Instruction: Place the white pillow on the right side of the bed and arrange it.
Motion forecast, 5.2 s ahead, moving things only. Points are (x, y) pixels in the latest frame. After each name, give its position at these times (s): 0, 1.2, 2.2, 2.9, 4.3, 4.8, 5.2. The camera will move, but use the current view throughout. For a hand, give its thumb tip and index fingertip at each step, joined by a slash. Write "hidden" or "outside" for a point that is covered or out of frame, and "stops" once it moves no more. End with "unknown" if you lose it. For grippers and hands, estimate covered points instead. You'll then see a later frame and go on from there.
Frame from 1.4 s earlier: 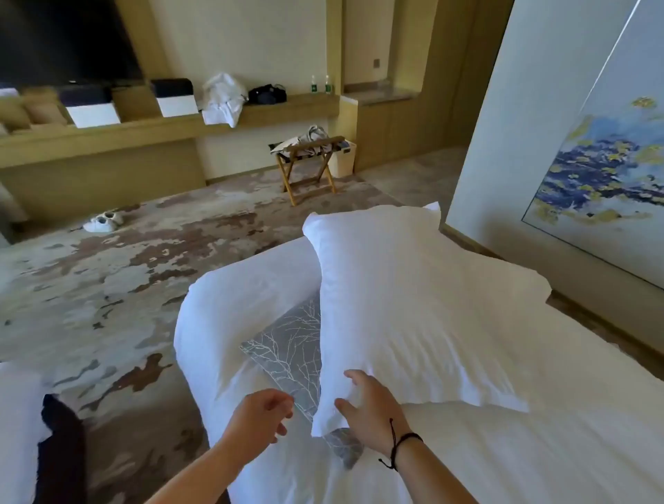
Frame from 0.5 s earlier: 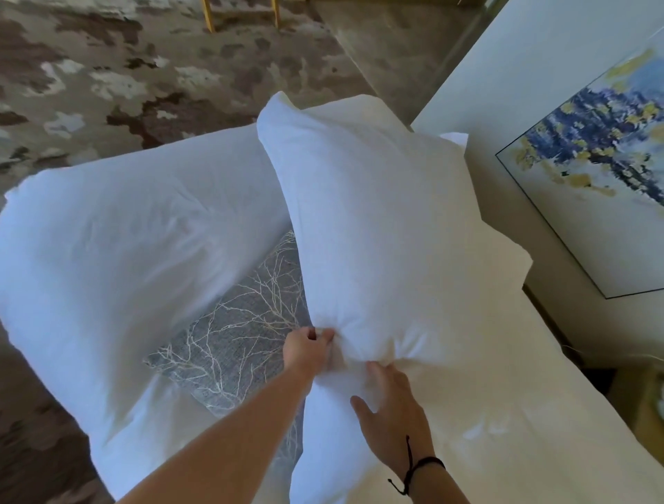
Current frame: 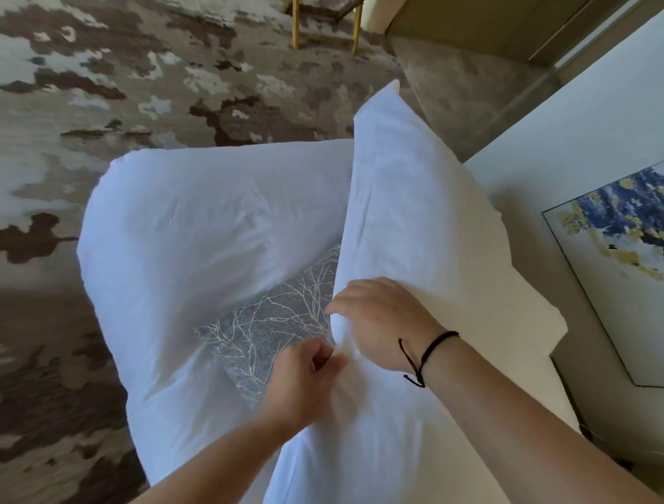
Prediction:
large white pillow: (420, 322) (426, 333) outside outside outside outside outside
left hand: (340, 357)/(323, 375) (334, 389)/(315, 418) outside outside outside outside outside
right hand: (360, 319)/(325, 308) (339, 371)/(358, 330) outside outside outside outside unknown

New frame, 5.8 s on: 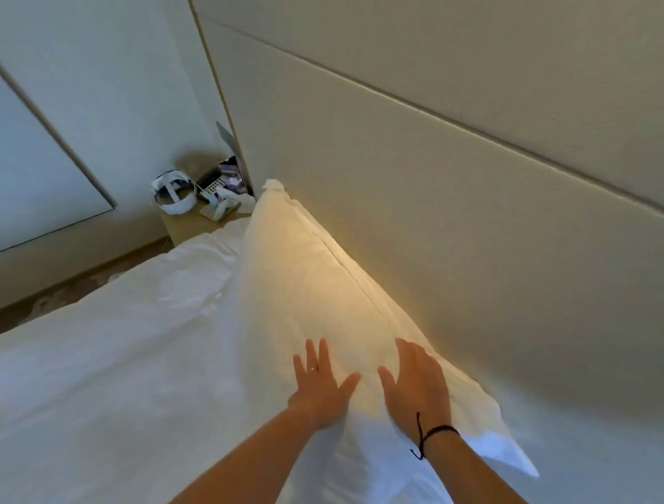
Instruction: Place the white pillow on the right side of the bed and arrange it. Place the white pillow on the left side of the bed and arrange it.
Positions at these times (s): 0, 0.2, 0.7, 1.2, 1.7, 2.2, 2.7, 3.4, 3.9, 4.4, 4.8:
large white pillow: (342, 348) (332, 348) (353, 332) (354, 325) stops
left hand: (357, 371)/(318, 340) (348, 385)/(315, 353) (190, 489)/(188, 487) outside unknown
right hand: (383, 366)/(399, 344) (369, 381)/(387, 355) (263, 463)/(261, 419) outside outside outside outside outside outside outside outside

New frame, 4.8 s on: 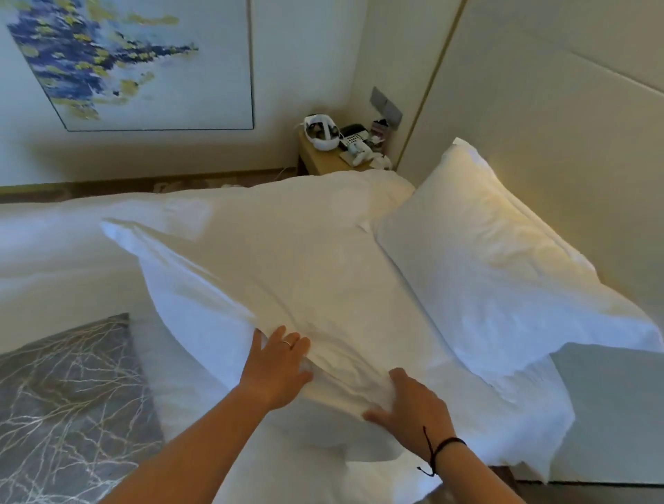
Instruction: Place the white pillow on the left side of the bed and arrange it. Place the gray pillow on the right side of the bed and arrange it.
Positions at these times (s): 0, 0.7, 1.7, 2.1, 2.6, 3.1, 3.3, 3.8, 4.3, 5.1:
white pillow: (275, 348) (273, 374) (262, 367) (266, 357) (327, 333) (388, 299) (384, 298) (396, 300) (404, 278) (404, 278)
gray branch-patterned pillow: (67, 421) (67, 421) (67, 421) (67, 421) (67, 421) (67, 421) (67, 421) (67, 421) (67, 421) (35, 451)
left hand: (312, 369)/(306, 340) (306, 329)/(296, 339) (245, 338)/(268, 297) (249, 310)/(255, 313) (337, 246)/(342, 246) (451, 316)/(446, 285) (447, 313)/(438, 287) (365, 348)/(355, 336) (205, 473)/(184, 459) outside/(73, 486)
right hand: (364, 410)/(389, 388) (351, 390)/(351, 376) (317, 385)/(340, 356) (325, 362)/(339, 367) (426, 299)/(445, 318) (497, 298)/(500, 316) (495, 301)/(499, 316) (438, 321)/(444, 295) (303, 408)/(289, 382) (118, 454)/(136, 439)

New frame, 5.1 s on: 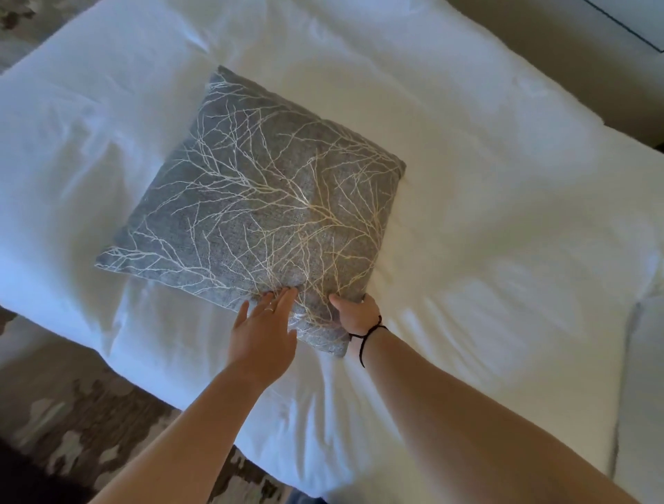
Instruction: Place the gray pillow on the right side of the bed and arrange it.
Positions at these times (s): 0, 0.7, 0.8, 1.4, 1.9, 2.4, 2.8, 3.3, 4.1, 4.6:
gray branch-patterned pillow: (265, 208) (412, 254) (496, 297) outside outside outside outside stops
left hand: (291, 326)/(290, 284) (449, 381)/(409, 289) (512, 436)/(481, 311) outside outside outside outside outside outside outside
right hand: (329, 294)/(342, 292) (478, 312)/(485, 324) (551, 349)/(550, 356) outside outside outside outside outside outside outside

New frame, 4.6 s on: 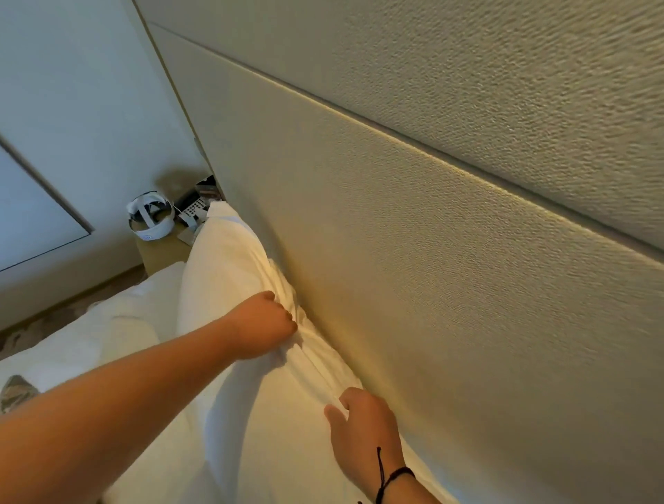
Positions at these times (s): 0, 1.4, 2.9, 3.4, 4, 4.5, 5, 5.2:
large white pillow: (280, 379) (280, 412) (280, 401) (263, 347) (240, 315) (234, 299) (235, 300) (238, 311)
left hand: (269, 336)/(268, 328) outside/(411, 487) (353, 355)/(352, 350) (269, 279)/(277, 271) (229, 227)/(237, 211) (176, 189)/(182, 193) (237, 215)/(249, 215) (259, 253)/(272, 252)
right hand: (328, 399)/(343, 420) outside (352, 395)/(351, 393) (291, 310)/(279, 307) (275, 265)/(260, 266) (278, 264)/(264, 262) (279, 254)/(266, 254) (275, 256)/(262, 248)

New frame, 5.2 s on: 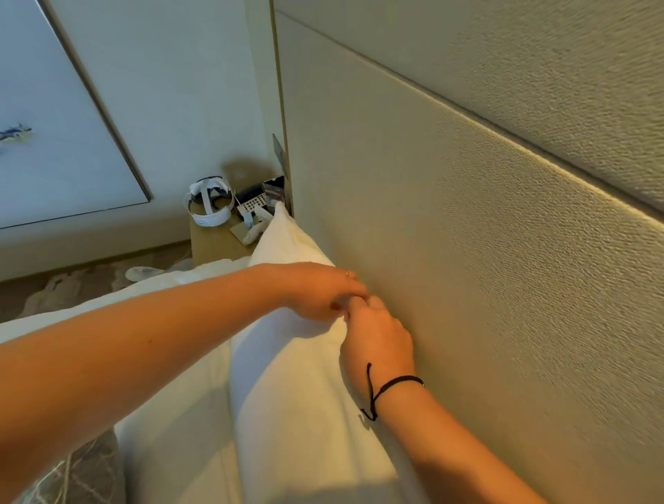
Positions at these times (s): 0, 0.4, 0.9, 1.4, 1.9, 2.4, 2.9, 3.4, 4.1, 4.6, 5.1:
large white pillow: (301, 374) (331, 413) (346, 474) outside stops
white pillow: (176, 431) (176, 431) (176, 431) outside outside outside outside outside outside outside (213, 490)
left hand: (343, 309)/(356, 308) (363, 291)/(363, 293) (335, 343)/(337, 320) outside/(234, 495) outside/(166, 501) outside outside outside outside outside (182, 388)/(208, 359)
right hand: (368, 327)/(351, 307) (451, 449)/(430, 442) (435, 479)/(430, 482) outside outside outside outside outside outside outside (201, 466)/(199, 447)

